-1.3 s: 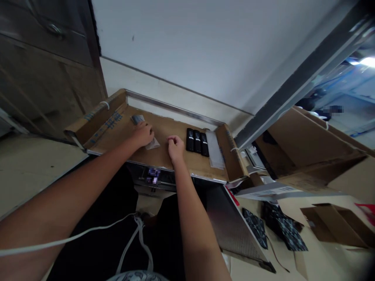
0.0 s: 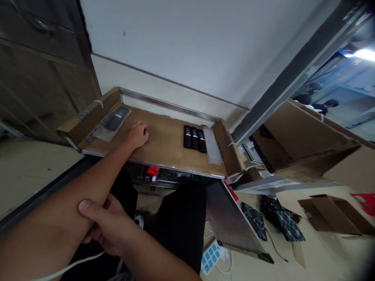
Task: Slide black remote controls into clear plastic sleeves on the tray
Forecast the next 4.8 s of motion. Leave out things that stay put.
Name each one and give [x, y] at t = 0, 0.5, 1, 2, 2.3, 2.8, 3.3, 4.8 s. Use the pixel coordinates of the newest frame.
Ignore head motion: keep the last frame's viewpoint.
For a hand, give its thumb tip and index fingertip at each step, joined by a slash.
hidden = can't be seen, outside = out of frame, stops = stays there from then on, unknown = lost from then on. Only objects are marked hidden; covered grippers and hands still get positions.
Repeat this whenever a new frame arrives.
empty clear plastic sleeve: [212, 145] [212, 145] [212, 145] [212, 145] [212, 145] [211, 143] [210, 143] [166, 132]
left hand: [146, 131]/[148, 131] [146, 131]/[148, 131] [146, 131]/[148, 131] [146, 130]/[148, 131] [146, 131]/[148, 131] [146, 131]/[148, 131] [147, 131]/[149, 131] [168, 140]/[175, 131]
right hand: [80, 209]/[85, 196] [81, 209]/[90, 204] [82, 209]/[99, 202] [203, 146]/[207, 142] [210, 153]/[213, 148] [212, 154]/[212, 152] [210, 154]/[209, 149] [173, 146]/[170, 148]

